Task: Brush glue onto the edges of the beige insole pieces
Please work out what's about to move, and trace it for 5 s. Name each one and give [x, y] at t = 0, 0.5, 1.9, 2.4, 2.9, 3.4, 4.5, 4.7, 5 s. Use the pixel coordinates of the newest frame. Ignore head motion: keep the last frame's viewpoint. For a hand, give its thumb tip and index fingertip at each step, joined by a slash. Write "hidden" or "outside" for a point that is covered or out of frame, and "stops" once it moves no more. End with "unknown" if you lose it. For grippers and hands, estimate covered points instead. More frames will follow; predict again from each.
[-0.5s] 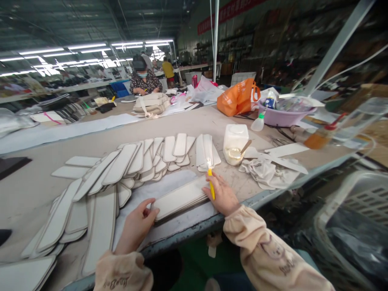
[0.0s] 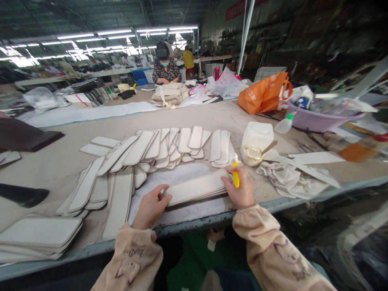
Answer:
yellow glue brush: [236, 173] hidden [279, 162] [290, 163] [293, 163] [284, 162] [292, 163] stops
white-faced beige insole piece: [197, 188] [198, 185] [226, 207] [231, 208] [235, 207] [235, 204] [233, 207] [228, 211] [200, 179]
left hand: [170, 195]/[169, 187] [170, 191]/[168, 181] [234, 228]/[233, 229] [247, 246]/[243, 231] [256, 264]/[248, 228] [249, 256]/[246, 228] [237, 213]/[238, 217] [232, 211]/[231, 216] [209, 169]/[205, 169]

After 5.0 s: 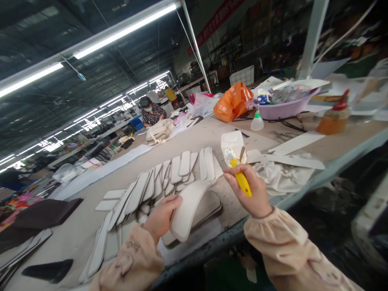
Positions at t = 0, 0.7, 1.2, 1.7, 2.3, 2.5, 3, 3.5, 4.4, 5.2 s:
yellow glue brush: [239, 175] [231, 175] [194, 206] [173, 227] [216, 195] [209, 201] [178, 229] [218, 198] [238, 180] [264, 172]
white-faced beige insole piece: [190, 206] [181, 166] stops
left hand: [184, 199]/[184, 199] [176, 170]/[171, 168] [170, 249]/[162, 217] [171, 249]/[163, 217] [169, 246]/[163, 216] [170, 247]/[163, 215] [170, 248]/[163, 215] [169, 244]/[164, 215] [164, 231]/[162, 212] [200, 171]/[200, 174]
right hand: [228, 178]/[235, 173] [224, 180]/[225, 176] [191, 201]/[192, 206] [168, 224]/[171, 231] [214, 191]/[215, 196] [204, 197]/[206, 201] [175, 223]/[177, 230] [214, 194]/[216, 200] [236, 175]/[233, 179] [260, 165]/[256, 169]

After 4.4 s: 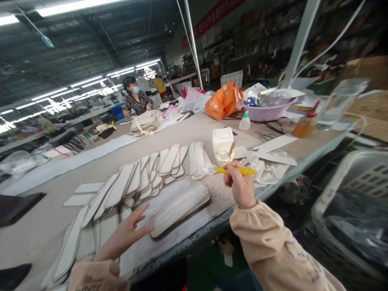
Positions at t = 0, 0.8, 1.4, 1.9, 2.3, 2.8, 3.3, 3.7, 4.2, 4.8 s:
yellow glue brush: [230, 171] [254, 163] [219, 172] [200, 178] [198, 181] [197, 180] [174, 208] [203, 185] [207, 180] [204, 181]
white insole strip: hidden [201, 157] [181, 200] [181, 207] [182, 207] [181, 208] [179, 207] [180, 207] stops
left hand: [152, 222]/[149, 204] [191, 163]/[190, 166] [151, 205]/[152, 205] [153, 218]/[152, 224] [154, 220]/[154, 226] [154, 219]/[154, 226] [155, 218]/[153, 225] [154, 218]/[151, 220] [154, 219]/[153, 218] [153, 220]/[154, 216]
right hand: [229, 165]/[226, 170] [252, 156]/[247, 161] [209, 177]/[213, 170] [194, 185]/[194, 178] [195, 185]/[193, 181] [194, 186]/[192, 181] [171, 221]/[171, 217] [199, 192]/[197, 188] [200, 187]/[202, 180] [198, 186]/[201, 182]

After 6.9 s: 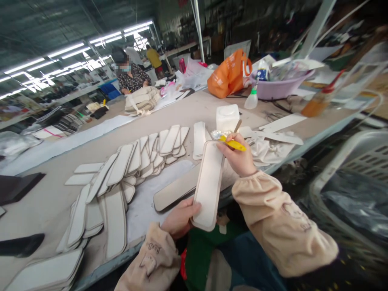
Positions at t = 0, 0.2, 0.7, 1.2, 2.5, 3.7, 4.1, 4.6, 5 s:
yellow glue brush: [230, 141] [230, 143] [233, 141] [233, 142] [189, 177] [204, 170] [219, 160] [252, 140] [259, 139]
white insole strip: [209, 185] [208, 188] [197, 181] [165, 141] stops
left hand: [202, 203]/[211, 203] [204, 204]/[211, 204] [191, 183]/[195, 183] [166, 139]/[160, 140] [164, 210]/[153, 186] [164, 210]/[155, 186] [163, 210]/[153, 187] [187, 161]/[184, 160] [204, 153]/[200, 152]
right hand: [220, 145]/[228, 143] [219, 145]/[227, 144] [222, 144]/[228, 142] [227, 141]/[226, 142] [186, 172]/[186, 179] [200, 168]/[199, 173] [217, 155]/[214, 160] [256, 134]/[246, 137] [262, 132]/[251, 135]

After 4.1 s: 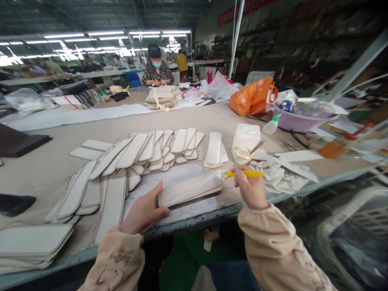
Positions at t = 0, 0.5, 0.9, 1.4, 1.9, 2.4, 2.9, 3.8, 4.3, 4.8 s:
yellow glue brush: [238, 174] [280, 164] [286, 164] [287, 162] [254, 165] [222, 172] [220, 173] [219, 174] [216, 173] [204, 184]
white insole strip: [213, 149] [213, 149] [215, 146] [206, 137] [197, 173] [189, 188] [189, 188] [190, 188] [184, 190] [185, 190]
left hand: [167, 208]/[161, 181] [204, 165]/[199, 164] [217, 163]/[213, 160] [209, 138]/[207, 141] [177, 176]/[175, 177] [165, 194]/[160, 194] [164, 196]/[159, 193] [159, 199]/[157, 197] [161, 197]/[157, 196] [161, 197]/[157, 196]
right hand: [238, 168]/[233, 172] [287, 159]/[274, 159] [292, 159]/[278, 159] [287, 157]/[278, 155] [245, 164]/[248, 163] [216, 174]/[217, 172] [213, 176]/[216, 172] [212, 176]/[216, 173] [208, 178]/[208, 174] [198, 193]/[199, 185]

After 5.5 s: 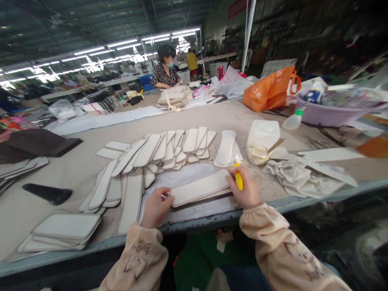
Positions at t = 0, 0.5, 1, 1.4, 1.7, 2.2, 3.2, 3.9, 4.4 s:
yellow glue brush: [238, 175] [260, 163] [263, 166] [238, 179] [244, 176] [243, 177] [258, 170] [260, 170] [214, 187]
white insole strip: [201, 188] [204, 174] [207, 174] [185, 184] [190, 181] [191, 180] [201, 160] [196, 143] [187, 147]
left hand: [172, 197]/[170, 193] [176, 187]/[179, 184] [171, 182]/[175, 179] [190, 183]/[190, 179] [169, 178]/[169, 173] [162, 177]/[164, 170] [188, 159]/[187, 153] [189, 147]/[186, 140] [179, 210]/[176, 184]
right hand: [229, 177]/[231, 173] [240, 165]/[258, 161] [244, 165]/[259, 164] [221, 178]/[233, 175] [227, 176]/[240, 173] [228, 176]/[238, 174] [245, 172]/[253, 169] [253, 169]/[250, 168] [213, 180]/[209, 186]

